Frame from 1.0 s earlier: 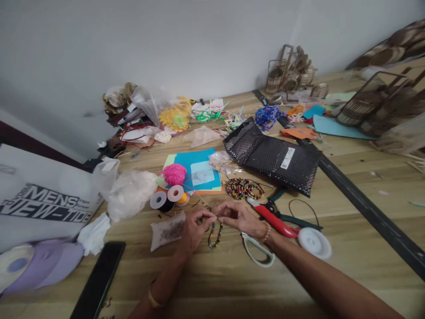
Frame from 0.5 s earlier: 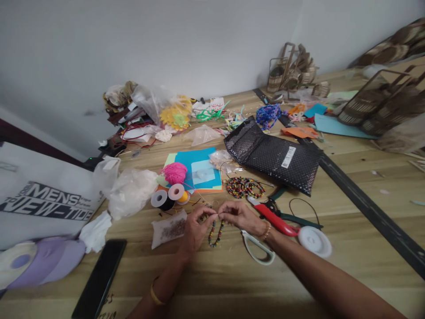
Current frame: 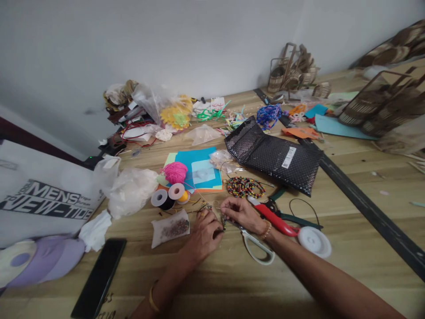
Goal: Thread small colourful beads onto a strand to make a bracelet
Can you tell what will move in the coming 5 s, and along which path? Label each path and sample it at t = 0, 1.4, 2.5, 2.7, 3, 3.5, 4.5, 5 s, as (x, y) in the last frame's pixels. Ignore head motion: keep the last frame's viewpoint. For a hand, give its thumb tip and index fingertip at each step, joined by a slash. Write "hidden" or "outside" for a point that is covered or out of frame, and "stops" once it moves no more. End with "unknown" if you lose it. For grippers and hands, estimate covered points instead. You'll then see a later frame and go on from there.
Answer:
multicoloured beaded strand: (221, 225) (216, 236) stops
left hand: (222, 232)/(222, 233) (209, 210)/(210, 214) (214, 211)/(211, 214) (215, 211)/(212, 215) (216, 212)/(213, 216) (215, 213)/(214, 216) (215, 214)/(215, 216) (219, 218)/(217, 218)
right hand: (220, 210)/(223, 213) (219, 212)/(223, 217) (218, 217)/(221, 221) stops

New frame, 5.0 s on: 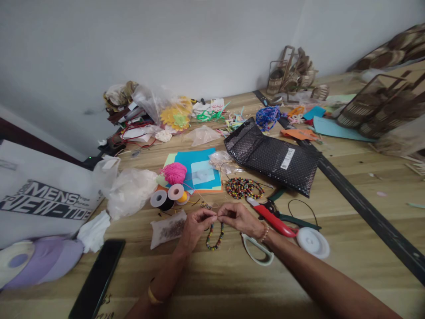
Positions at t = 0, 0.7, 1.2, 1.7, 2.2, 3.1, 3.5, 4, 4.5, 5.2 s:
left hand: (218, 218)/(216, 218) (218, 216)/(218, 219) (208, 210)/(209, 213) (202, 211)/(206, 212) (204, 210)/(206, 212) (208, 212)/(209, 214) (212, 212)/(210, 213) (213, 214)/(212, 215) (205, 210)/(204, 211) (204, 214)/(206, 216)

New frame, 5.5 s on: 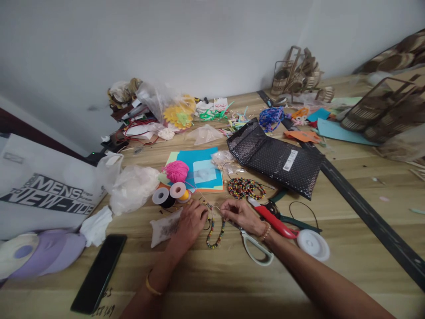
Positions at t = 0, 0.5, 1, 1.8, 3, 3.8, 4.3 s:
left hand: (206, 212)/(208, 214) (206, 210)/(211, 211) (210, 214)/(214, 216) (212, 224)/(216, 228) (208, 231)/(225, 228) (210, 232)/(225, 232) (209, 232)/(224, 234)

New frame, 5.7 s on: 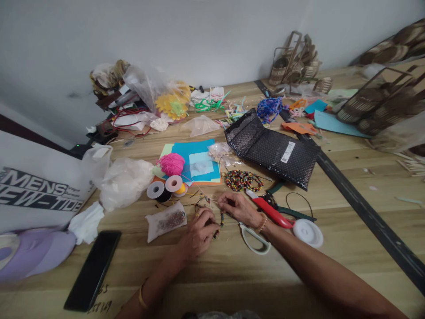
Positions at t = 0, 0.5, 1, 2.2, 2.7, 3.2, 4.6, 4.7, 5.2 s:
left hand: (208, 227)/(223, 232) (205, 229)/(220, 233) (207, 230)/(220, 235) (206, 231)/(216, 240) (205, 234)/(217, 240) (209, 239)/(215, 241) (209, 228)/(209, 233) (209, 227)/(209, 233) (206, 229)/(208, 230)
right hand: (219, 205)/(220, 209) (218, 205)/(220, 208) (218, 205)/(220, 208) (218, 205)/(220, 208) (218, 205)/(220, 208) (218, 205)/(220, 209) (211, 233)/(210, 229) (211, 231)/(209, 230) (215, 228)/(212, 231)

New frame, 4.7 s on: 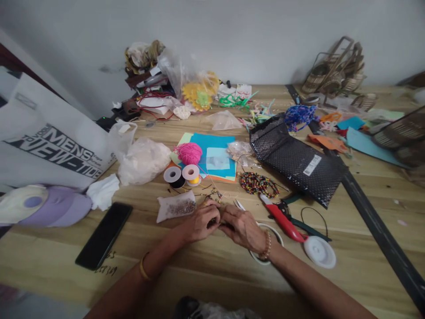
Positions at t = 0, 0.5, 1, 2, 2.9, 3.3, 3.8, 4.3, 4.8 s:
left hand: (218, 222)/(217, 226) (214, 223)/(216, 224) (217, 222)/(217, 226) (219, 220)/(218, 223) (215, 218)/(217, 221) (217, 218)/(218, 221) (213, 217)/(216, 218) (213, 216)/(215, 219) (213, 214)/(219, 215)

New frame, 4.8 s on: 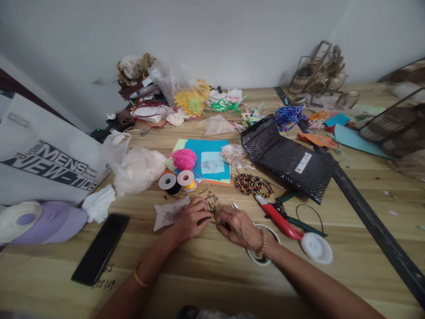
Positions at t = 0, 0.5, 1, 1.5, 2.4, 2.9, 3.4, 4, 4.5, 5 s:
left hand: (210, 218)/(216, 219) (211, 217)/(216, 218) (211, 215)/(217, 215) (212, 216)/(218, 216) (213, 212)/(218, 209) (225, 207)/(221, 216) (226, 199)/(222, 209) (205, 205)/(208, 207) (206, 202)/(209, 206) (207, 209)/(209, 212)
right hand: (220, 224)/(217, 225) (220, 224)/(218, 225) (220, 224)/(218, 225) (220, 224)/(218, 225) (227, 204)/(219, 205) (227, 208)/(221, 204) (226, 203)/(226, 206) (226, 197)/(228, 201) (226, 200)/(226, 204) (224, 201)/(225, 206)

